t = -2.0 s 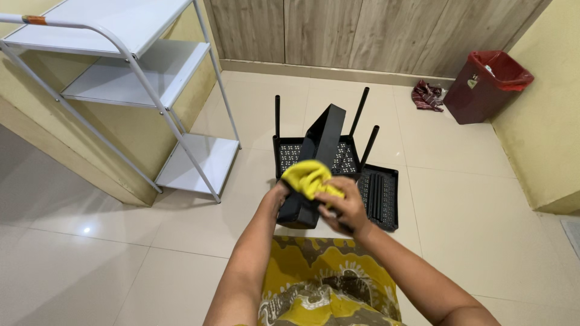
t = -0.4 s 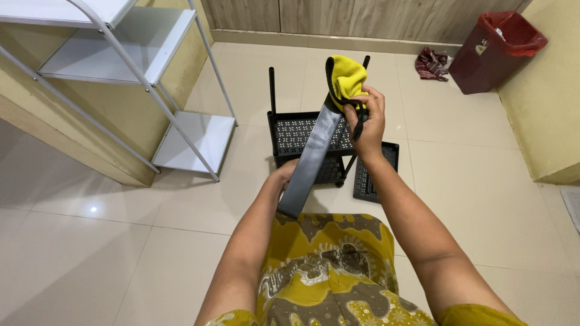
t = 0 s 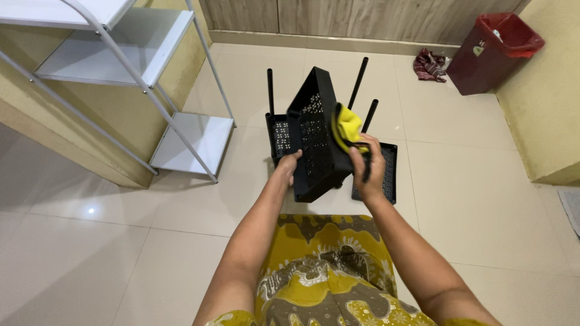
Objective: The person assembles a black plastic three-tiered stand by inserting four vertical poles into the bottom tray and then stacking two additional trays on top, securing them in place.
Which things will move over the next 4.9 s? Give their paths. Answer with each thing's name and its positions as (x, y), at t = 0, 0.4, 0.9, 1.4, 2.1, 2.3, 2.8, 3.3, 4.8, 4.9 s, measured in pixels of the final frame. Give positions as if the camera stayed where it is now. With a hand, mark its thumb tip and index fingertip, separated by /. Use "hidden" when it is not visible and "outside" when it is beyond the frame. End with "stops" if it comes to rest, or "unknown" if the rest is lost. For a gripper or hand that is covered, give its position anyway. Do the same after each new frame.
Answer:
black perforated plastic tray: (318, 134) (337, 131) (316, 127) (346, 107) (348, 108) (353, 103) (369, 105) (349, 118) (332, 157) (340, 163)
yellow cloth with black trim: (349, 129) (401, 136) (370, 132) (408, 149) (444, 87) (433, 111) (314, 159) (388, 82) (376, 131) (364, 135)
left hand: (302, 150)/(311, 155) (311, 144)/(324, 143) (306, 147)/(313, 139) (314, 135)/(326, 135) (287, 134)/(299, 134) (292, 133)/(306, 132) (310, 138)/(323, 141) (305, 148)/(318, 154) (281, 161)/(282, 147) (288, 162)/(287, 146)
right hand: (354, 149)/(358, 140) (386, 158)/(391, 161) (355, 160)/(364, 145) (379, 157)/(405, 146) (422, 112)/(428, 115) (395, 124)/(406, 125) (324, 170)/(326, 173) (385, 119)/(384, 99) (376, 147)/(373, 131) (361, 146)/(355, 132)

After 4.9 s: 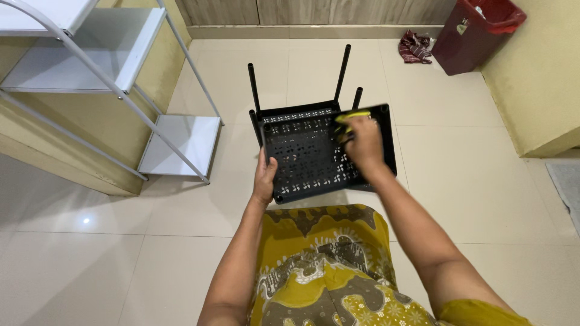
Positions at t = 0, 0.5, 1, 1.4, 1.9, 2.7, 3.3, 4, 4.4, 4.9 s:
black perforated plastic tray: (326, 154) (297, 148) (335, 122) (342, 122) (315, 61) (301, 70) (309, 68) (310, 75) stops
yellow cloth with black trim: (348, 123) (399, 148) (359, 172) stops
left hand: (273, 157)/(271, 140) (239, 147)/(245, 137) (256, 114)/(280, 120) (261, 108)/(286, 123) (239, 58)/(253, 62) (244, 77)/(239, 71) (243, 81)/(253, 75) (255, 106)/(249, 94) (256, 108)/(245, 98) (255, 113)/(245, 99)
right hand: (346, 135)/(339, 121) (398, 147)/(405, 144) (430, 114)/(410, 93) (429, 105)/(405, 97) (386, 50)/(381, 48) (363, 64)/(364, 52) (369, 67)/(368, 56) (371, 65)/(369, 56) (368, 61)/(377, 43) (271, 120)/(254, 103)

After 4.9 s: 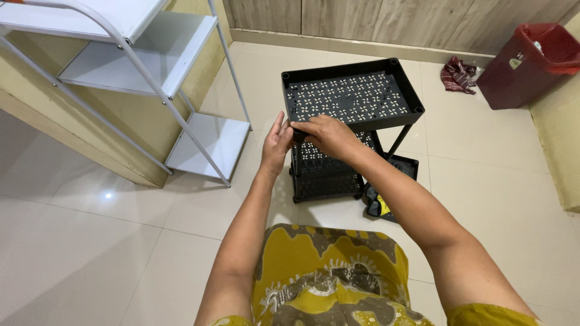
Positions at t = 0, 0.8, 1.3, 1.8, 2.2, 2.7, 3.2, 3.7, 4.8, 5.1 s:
black perforated plastic tray: (350, 98) (350, 101) (345, 102) (344, 104) (333, 114) (336, 116) (338, 118) (337, 117) (344, 115) (343, 112)
black tiered stand with four poles: (333, 159) (332, 162) (336, 152) (335, 155) (324, 166) stops
left hand: (289, 129)/(281, 114) (300, 146)/(301, 140) (277, 109)/(273, 96) (288, 101)/(290, 94) (278, 103)/(282, 99) (267, 91)/(283, 95) (269, 89)/(285, 94) (277, 98)/(285, 96) (282, 103)/(284, 96) (284, 101)/(284, 93)
right hand: (306, 140)/(291, 122) (305, 140)/(292, 127) (430, 75)/(424, 71) (393, 83)/(391, 72) (392, 93)/(389, 90) (391, 86)/(390, 90) (392, 88)/(390, 92) (390, 89)/(389, 77) (287, 84)/(275, 83) (285, 84)/(275, 83)

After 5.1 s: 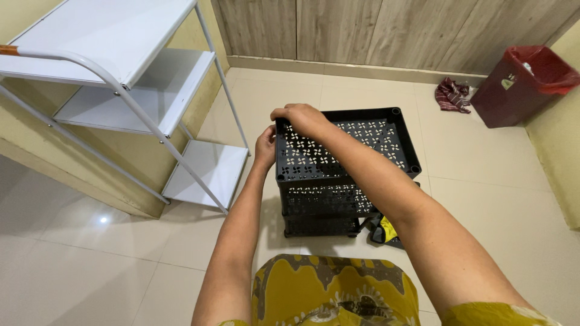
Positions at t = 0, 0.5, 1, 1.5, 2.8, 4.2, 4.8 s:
left hand: (283, 134)/(283, 126) (280, 131)/(282, 126) (279, 130)/(282, 125) (280, 133)/(282, 126) (280, 136)/(283, 128) (281, 133)/(283, 127) (273, 173)/(283, 172)
right hand: (285, 120)/(274, 119) (283, 121)/(276, 121) (286, 121)/(274, 118) (285, 121)/(275, 120) (287, 119)/(278, 116) (290, 125)/(280, 121) (293, 161)/(286, 151)

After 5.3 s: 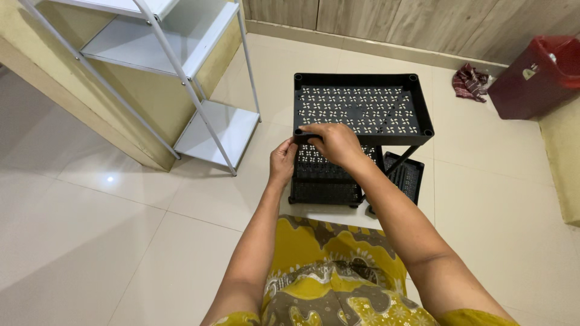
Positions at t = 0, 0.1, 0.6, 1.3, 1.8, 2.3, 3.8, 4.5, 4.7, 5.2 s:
black perforated plastic tray: (359, 110) (359, 111) (359, 111) (358, 109) (349, 103) (340, 88) (321, 88) (314, 94) (317, 93) (340, 96)
black tiered stand with four poles: (333, 166) (333, 166) (338, 167) (344, 162) (340, 157) (335, 150) (317, 158) (309, 160) (312, 158) (330, 154)
left hand: (297, 142)/(300, 135) (296, 143)/(300, 135) (293, 147)/(270, 129) (391, 138)/(395, 132) (361, 134)/(370, 134) (318, 114)/(329, 112) (342, 130)/(344, 109) (285, 107)/(269, 101) (286, 112)/(277, 105) (334, 134)/(323, 127)
right hand: (309, 141)/(302, 128) (309, 142)/(301, 128) (311, 143)/(298, 127) (412, 147)/(425, 122) (390, 161)/(407, 135) (390, 128)/(400, 103) (368, 126)/(367, 103) (327, 102)/(352, 69) (336, 101)/(354, 70) (379, 103)/(398, 81)

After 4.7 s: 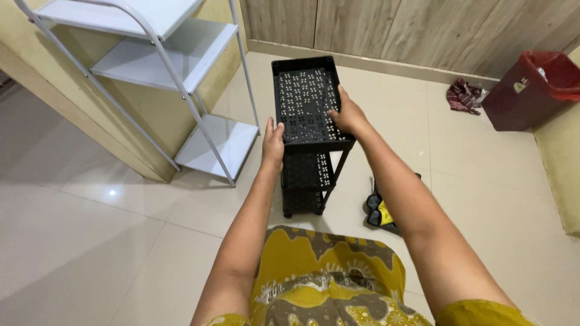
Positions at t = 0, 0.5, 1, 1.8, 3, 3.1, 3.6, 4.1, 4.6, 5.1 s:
black perforated plastic tray: (310, 104) (332, 107) (341, 102) (340, 123) (341, 123) (340, 125) (337, 123) (334, 122) (334, 122) (330, 124)
black tiered stand with four poles: (306, 168) (324, 163) (328, 155) (327, 173) (333, 173) (333, 176) (327, 173) (324, 172) (324, 171) (319, 171)
left hand: (280, 123)/(272, 117) (327, 143)/(317, 137) (280, 101)/(273, 90) (290, 58)/(276, 42) (300, 102)/(282, 78) (302, 111)/(284, 88) (276, 141)/(273, 137) (267, 138)/(281, 140) (272, 129)/(273, 126) (267, 129)/(272, 129)
right hand: (328, 112)/(345, 82) (370, 113)/(388, 92) (390, 105)/(406, 85) (394, 125)/(405, 105) (381, 94)/(403, 64) (373, 106)/(396, 80) (408, 113)/(400, 117) (397, 131)/(389, 138) (395, 49)/(400, 39) (374, 85)/(384, 98)

